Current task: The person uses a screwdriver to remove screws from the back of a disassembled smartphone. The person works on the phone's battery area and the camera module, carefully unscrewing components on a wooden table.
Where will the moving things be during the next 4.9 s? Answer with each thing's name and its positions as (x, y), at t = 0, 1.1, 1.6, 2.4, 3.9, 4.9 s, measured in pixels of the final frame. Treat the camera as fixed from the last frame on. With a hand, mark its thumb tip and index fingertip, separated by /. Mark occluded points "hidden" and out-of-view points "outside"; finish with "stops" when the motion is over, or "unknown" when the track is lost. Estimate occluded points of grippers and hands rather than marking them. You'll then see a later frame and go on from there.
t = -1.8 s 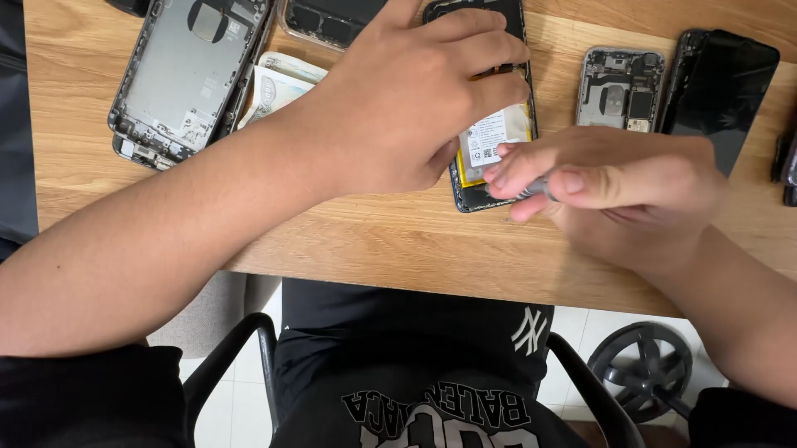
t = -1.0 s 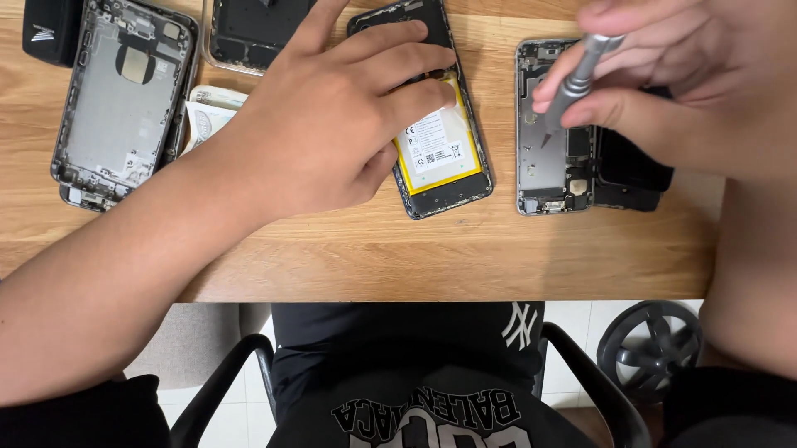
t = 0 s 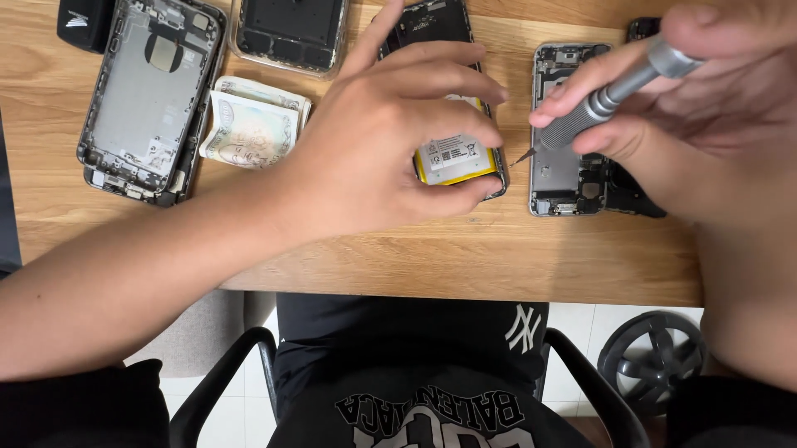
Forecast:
silver precision screwdriver: (604, 102) (588, 99) (560, 148) (561, 147) (557, 150) (487, 201)
left hand: (496, 187)/(493, 154) (457, 138)/(465, 129) (479, 174)/(480, 160) (463, 180)/(471, 164) (477, 180)/(477, 166) (439, 133)/(432, 138)
right hand: (666, 18)/(561, 115) (654, 26)/(553, 99) (559, 166)/(616, 117) (559, 167)/(624, 112) (551, 170)/(617, 116) (519, 193)/(462, 194)

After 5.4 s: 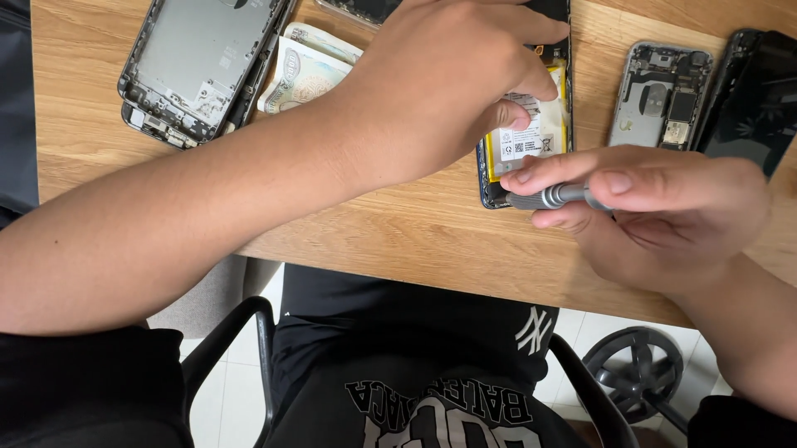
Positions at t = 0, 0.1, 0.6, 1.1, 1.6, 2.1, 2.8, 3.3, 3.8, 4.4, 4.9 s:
silver precision screwdriver: (554, 197) (554, 197) (557, 198) (555, 198) (552, 199) (541, 212) (546, 221) (544, 215) (546, 210) (545, 209) (533, 226)
left hand: (522, 101)/(511, 116) (525, 107)/(525, 109) (525, 105)/(509, 116) (523, 108)/(520, 118) (520, 110)/(517, 115) (522, 112)/(531, 109) (523, 110)/(532, 107) (522, 114)/(536, 108) (525, 113)/(539, 109) (525, 114)/(540, 109) (527, 117)/(548, 107)
right hand: (568, 245)/(596, 182) (561, 237)/(598, 183) (579, 242)/(585, 199) (554, 228)/(596, 182) (553, 228)/(589, 183) (536, 254)/(570, 223) (575, 231)/(518, 217) (574, 231)/(567, 217) (590, 216)/(562, 215) (582, 208)/(536, 199) (511, 253)/(525, 243)

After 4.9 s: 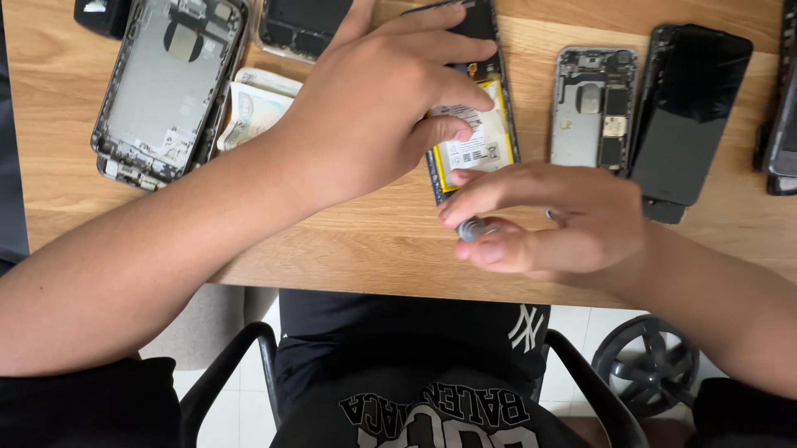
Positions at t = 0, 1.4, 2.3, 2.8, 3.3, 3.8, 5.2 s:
silver precision screwdriver: (471, 229) (640, 58) (617, 89) (582, 161) (519, 191) (501, 194) (492, 185)
left hand: (464, 129)/(481, 117) (476, 123)/(484, 116) (477, 112)/(481, 107) (424, 75)/(460, 72) (407, 87)/(441, 77) (410, 84)/(442, 77) (429, 98)/(451, 78)
right hand: (457, 256)/(461, 245) (602, 92)/(614, 72) (595, 128)/(627, 36) (639, 129)/(547, 157) (574, 191)/(533, 200) (521, 225)/(534, 176) (504, 196)/(512, 165)

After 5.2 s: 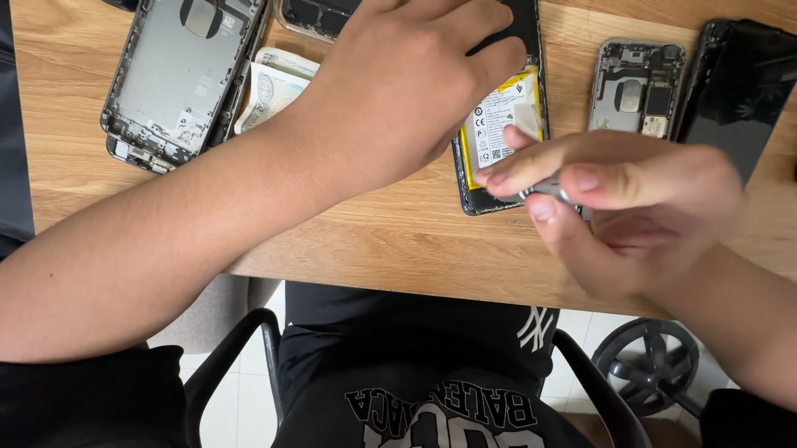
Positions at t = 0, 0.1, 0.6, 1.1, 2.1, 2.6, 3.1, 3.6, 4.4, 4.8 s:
silver precision screwdriver: (530, 189) (533, 188) (532, 191) (534, 191) (545, 178) (537, 200) (535, 190) (532, 202) (525, 197) (530, 183)
left hand: (460, 90)/(487, 70) (465, 86)/(486, 72) (457, 90)/(482, 72) (461, 90)/(493, 66) (469, 84)/(513, 62) (467, 91)/(510, 69) (466, 85)/(504, 72) (468, 83)/(503, 70) (468, 88)/(494, 68) (464, 88)/(491, 71)
right hand: (540, 201)/(560, 170) (506, 253)/(575, 172) (505, 260)/(563, 186) (505, 230)/(556, 186) (495, 204)/(591, 164) (538, 205)/(516, 217) (495, 212)/(587, 176) (527, 260)/(566, 182) (491, 232)/(557, 186) (506, 201)/(576, 156)

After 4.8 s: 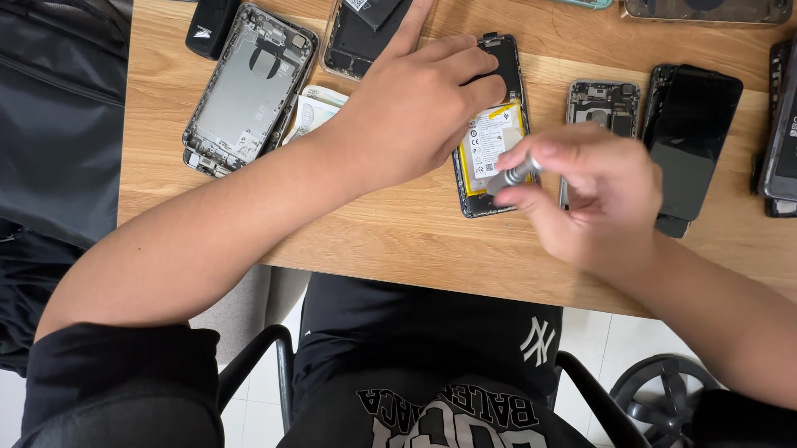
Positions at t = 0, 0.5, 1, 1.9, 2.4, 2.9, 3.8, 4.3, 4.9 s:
silver precision screwdriver: (512, 177) (510, 182) (517, 177) (595, 105) (646, 74) (743, 30) (520, 185) (504, 197) (497, 203)
left hand: (463, 111)/(483, 98) (469, 108)/(481, 99) (461, 113)/(481, 99) (492, 141)/(516, 153) (541, 164)/(533, 166) (585, 154)/(587, 165) (453, 183)/(496, 149) (445, 186)/(482, 148) (445, 188)/(484, 146)
right hand: (496, 195)/(540, 150) (513, 203)/(530, 172) (512, 189)/(544, 153) (591, 115)/(668, 56) (661, 78)/(757, 21) (795, 14)/(791, 1) (512, 201)/(540, 164) (507, 209)/(520, 183) (479, 225)/(522, 193)

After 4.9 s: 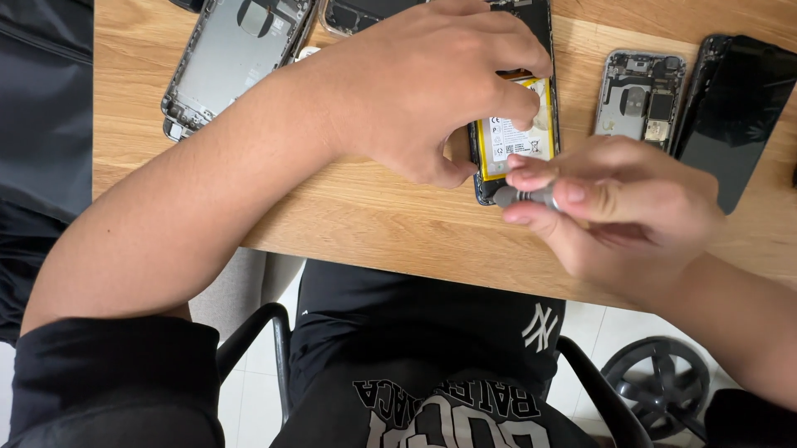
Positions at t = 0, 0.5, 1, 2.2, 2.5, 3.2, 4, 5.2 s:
left hand: (461, 174)/(510, 127) (467, 178)/(515, 130) (460, 176)/(516, 128) (480, 189)/(508, 134) (463, 183)/(514, 129) stops
right hand: (499, 218)/(558, 188) (513, 206)/(570, 199) (544, 208)/(549, 181) (538, 223)/(546, 201) (534, 228)/(548, 201) (538, 206)/(552, 179) (507, 278)/(559, 206) (532, 220)/(556, 183)

